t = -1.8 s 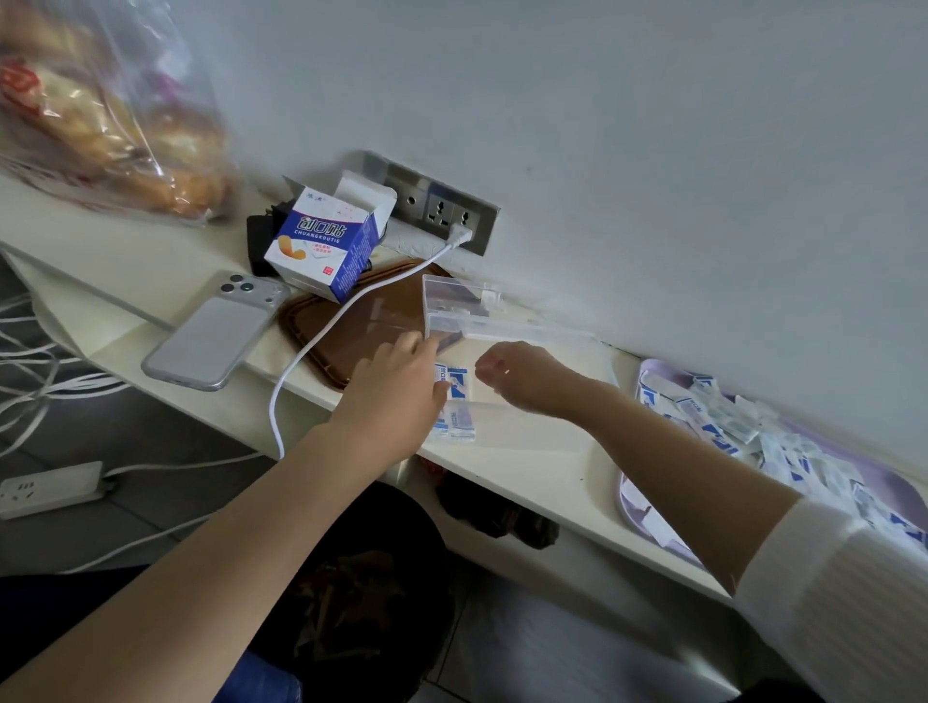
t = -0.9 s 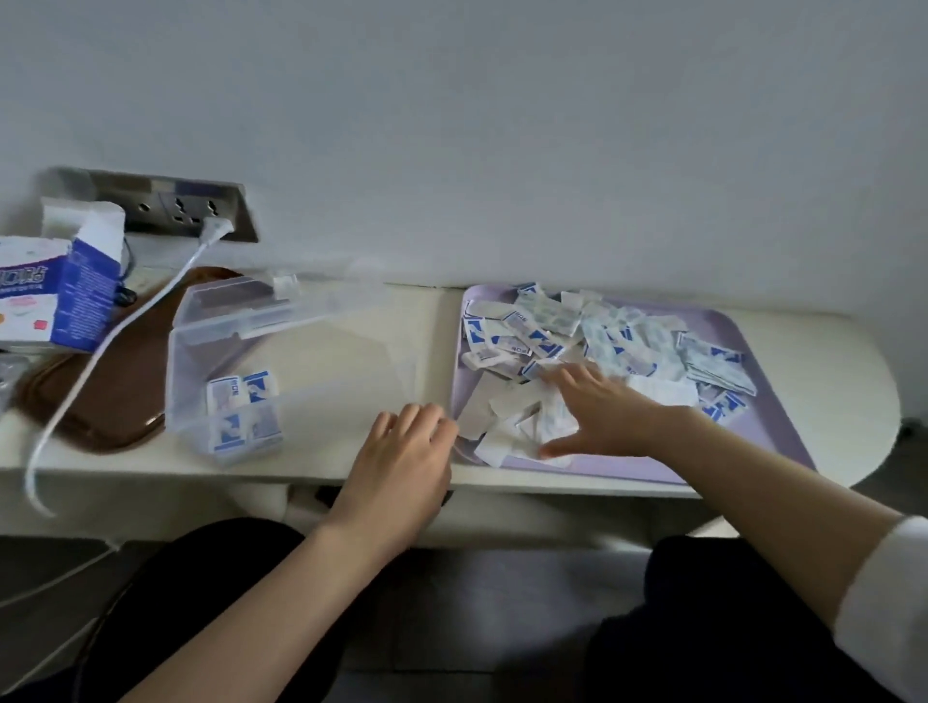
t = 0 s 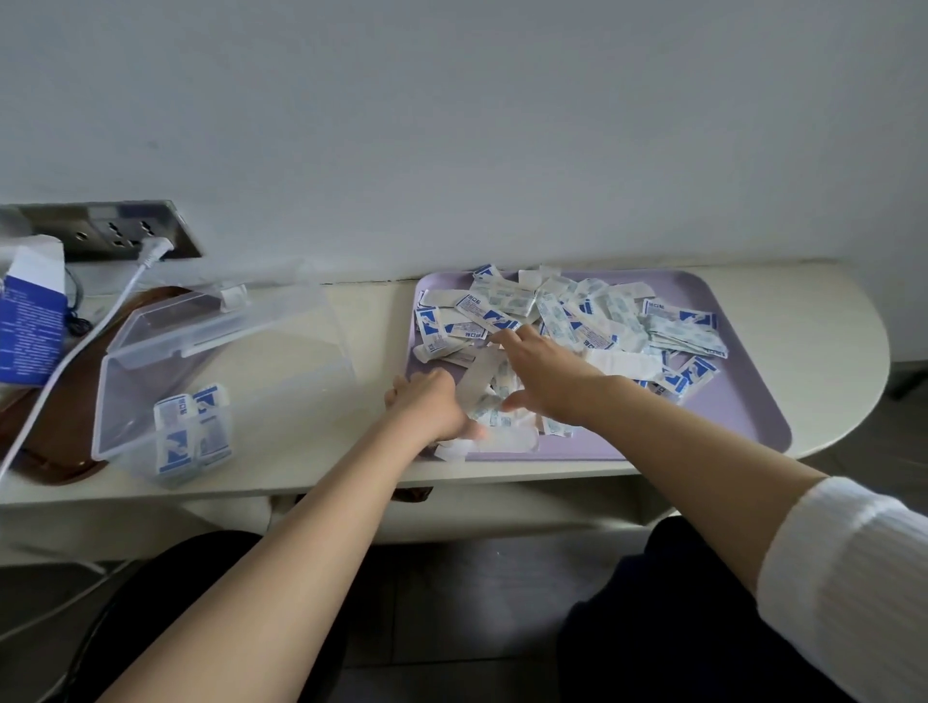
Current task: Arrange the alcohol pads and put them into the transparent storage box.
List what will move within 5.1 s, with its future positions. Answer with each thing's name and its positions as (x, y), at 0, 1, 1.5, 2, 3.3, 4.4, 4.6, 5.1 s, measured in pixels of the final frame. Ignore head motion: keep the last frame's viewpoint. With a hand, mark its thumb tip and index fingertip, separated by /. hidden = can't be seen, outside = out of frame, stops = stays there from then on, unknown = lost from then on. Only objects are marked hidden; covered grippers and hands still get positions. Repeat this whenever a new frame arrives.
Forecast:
pale patterned stack of wrapped pads: (486, 394) (454, 343) (450, 340) (462, 332) (467, 357) (466, 369) (463, 366) (456, 367)
left hand: (487, 429)/(447, 399) (453, 329)/(476, 341) (450, 321)/(466, 336) (462, 318)/(483, 342) (439, 373)/(441, 351) (450, 392)/(439, 362) (444, 373)/(445, 350) (437, 379)/(438, 362)
right hand: (498, 404)/(491, 336) (469, 350)/(470, 339) (469, 342)/(465, 343) (486, 326)/(486, 327) (517, 344)/(497, 333) (491, 385)/(471, 358) (462, 377)/(463, 341) (471, 372)/(456, 329)

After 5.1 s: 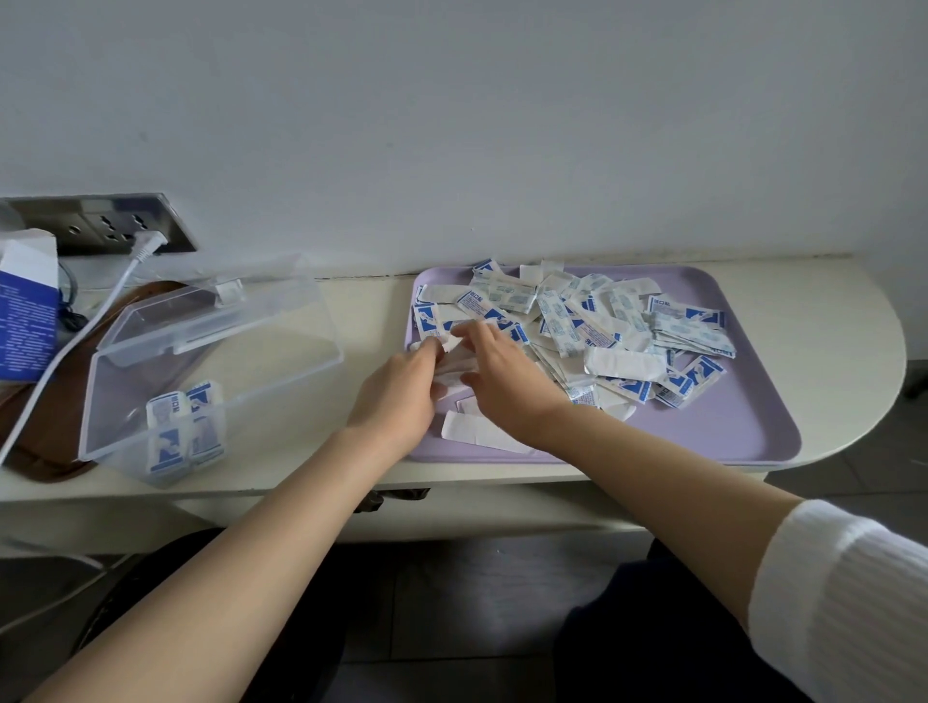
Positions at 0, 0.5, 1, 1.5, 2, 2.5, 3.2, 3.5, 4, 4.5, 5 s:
pale patterned stack of wrapped pads: (454, 365) (457, 380) (458, 385) (458, 386) (462, 383) (462, 389) (455, 390) (440, 392) (444, 387) (420, 386) (358, 428)
left hand: (434, 377)/(435, 361) (440, 387)/(444, 360) (443, 383)/(434, 358) (444, 392)/(440, 357) (436, 391)/(428, 355) (448, 399)/(438, 374) (416, 408)/(421, 393) (407, 415)/(416, 395) (420, 388)/(436, 379) (400, 386)/(416, 398) (341, 398)/(349, 402)
right hand: (469, 371)/(454, 326) (481, 355)/(462, 351) (485, 360)/(467, 362) (484, 367)/(465, 364) (501, 354)/(483, 354) (490, 388)/(460, 356) (500, 393)/(465, 361) (480, 406)/(447, 379) (467, 384)/(455, 388) (455, 368)/(441, 367) (387, 408)/(397, 420)

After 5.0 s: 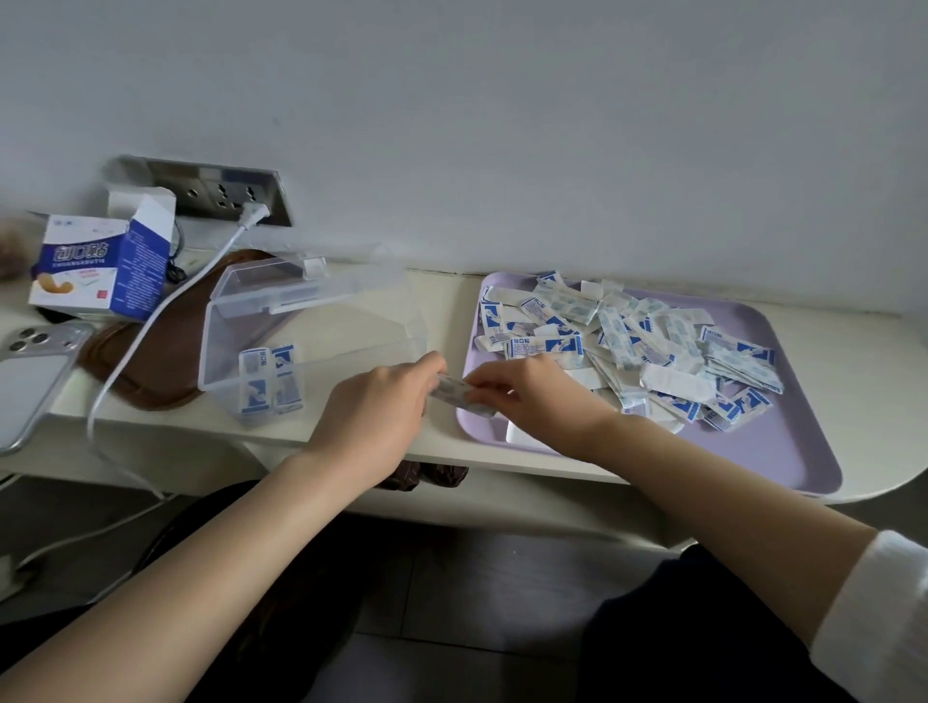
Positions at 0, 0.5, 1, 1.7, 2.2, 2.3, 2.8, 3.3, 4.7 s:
pale patterned stack of wrapped pads: (458, 393) (359, 382) (263, 325) (236, 366) (232, 365) (241, 367) (257, 373) stops
left hand: (430, 370)/(434, 375) (326, 371)/(338, 364) (212, 354)/(200, 327) (209, 364)/(204, 325) (213, 363)/(204, 323) (214, 363)/(206, 325) (219, 360)/(208, 330) (228, 360)/(213, 330) (571, 418)/(579, 385)
right hand: (465, 386)/(468, 400) (379, 371)/(372, 374) (315, 323)/(302, 336) (270, 354)/(271, 349) (266, 348)/(275, 354) (263, 339)/(284, 356) (292, 349)/(306, 354) (305, 351)/(317, 356) (621, 385)/(623, 349)

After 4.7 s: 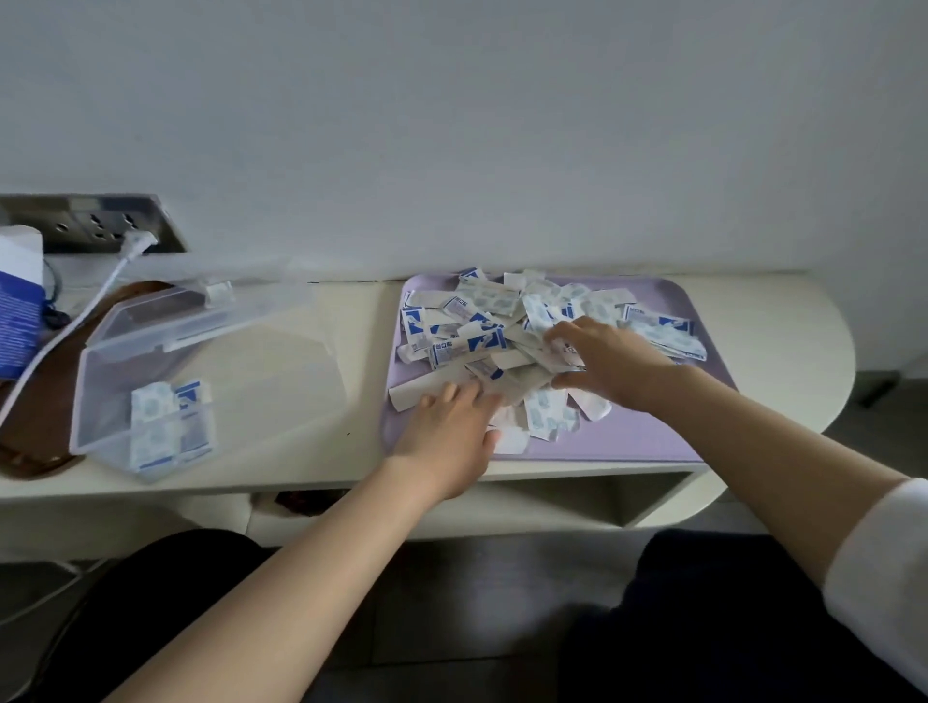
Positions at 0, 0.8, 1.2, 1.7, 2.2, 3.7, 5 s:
blue and white stack of wrapped pads: (539, 351) (498, 330) (507, 366) (495, 363) (496, 359) (456, 403) (289, 450)
left hand: (498, 419)/(505, 384) (484, 346)/(469, 294) (475, 362)/(467, 375) (470, 341)/(467, 354) (499, 365)/(496, 364) (436, 423)/(439, 403) (256, 419)/(259, 440)
right hand: (546, 378)/(545, 340) (517, 320)/(529, 341) (517, 344)/(498, 332) (513, 326)/(504, 330) (497, 328)/(498, 333) (494, 413)/(452, 390) (364, 434)/(329, 425)

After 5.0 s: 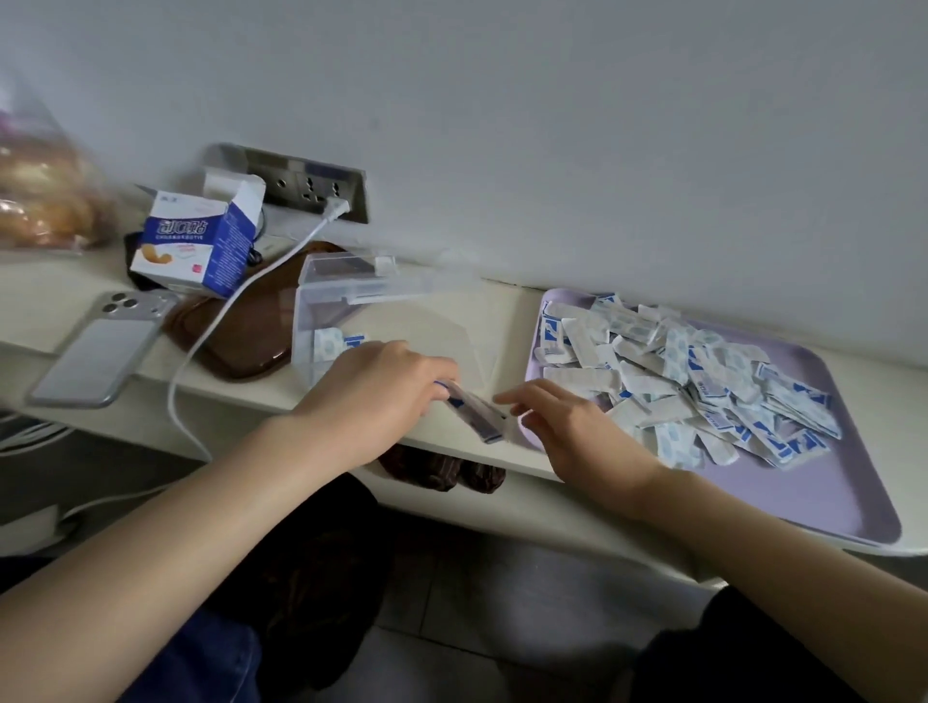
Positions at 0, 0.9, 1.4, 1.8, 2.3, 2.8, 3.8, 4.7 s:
blue and white stack of wrapped pads: (473, 410) (406, 321) (385, 354) stops
left hand: (450, 377)/(449, 395) (308, 336)/(303, 320) (317, 332)/(305, 309) (308, 332)/(292, 316) (310, 332)/(292, 319) (427, 400)/(448, 393) (584, 425)/(586, 393) (584, 419)/(584, 393)
right hand: (523, 415)/(491, 399) (418, 323)/(416, 331) (381, 360)/(404, 345) (383, 350)/(396, 347) (381, 318)/(402, 324) (511, 397)/(502, 365) (655, 381)/(647, 373) (636, 395)/(654, 385)

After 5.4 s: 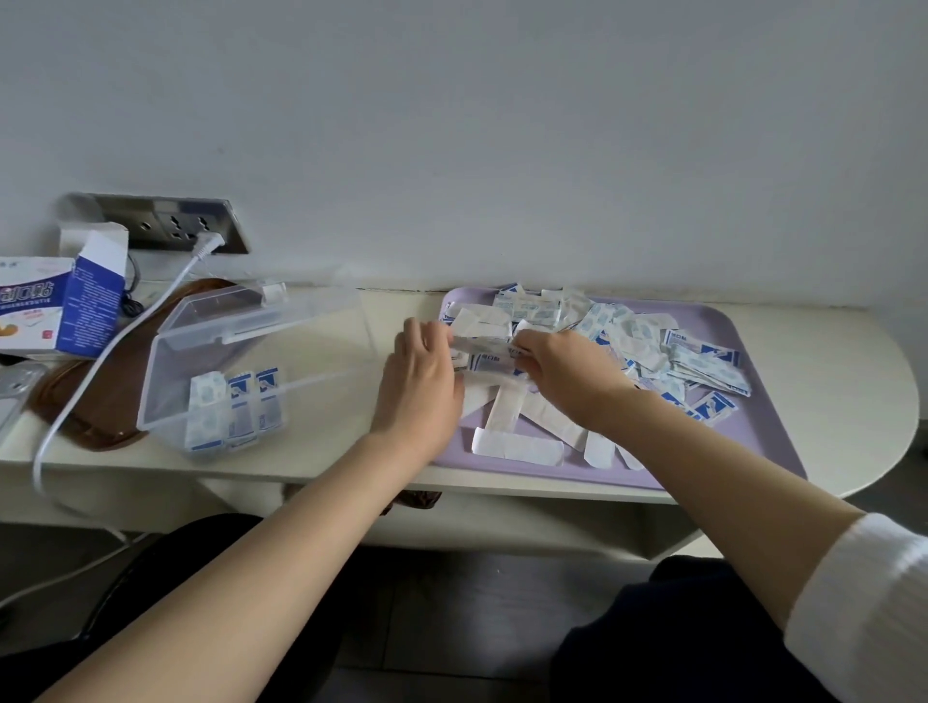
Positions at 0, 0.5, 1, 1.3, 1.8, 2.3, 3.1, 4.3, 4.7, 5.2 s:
loose bunch of blue and white wrapped pads: (486, 355) (489, 392) (499, 395) (508, 393) (504, 389) (503, 392) (480, 395) (496, 395) (484, 399) (490, 403)
left hand: (450, 374)/(446, 342) (469, 379)/(471, 376) (481, 397)/(480, 383) (481, 407)/(476, 391) (474, 404)/(471, 391) (468, 405)/(469, 390) (492, 401)/(508, 393) (461, 409)/(475, 388) (448, 416)/(450, 398) (453, 427)/(462, 406)
right hand: (520, 350)/(523, 360) (516, 392)/(505, 390) (506, 396)/(498, 370) (538, 406)/(523, 366) (531, 401)/(534, 360) (567, 388)/(540, 363) (539, 382)/(523, 377) (495, 401)/(492, 385) (522, 400)/(498, 378) (530, 407)/(508, 363)

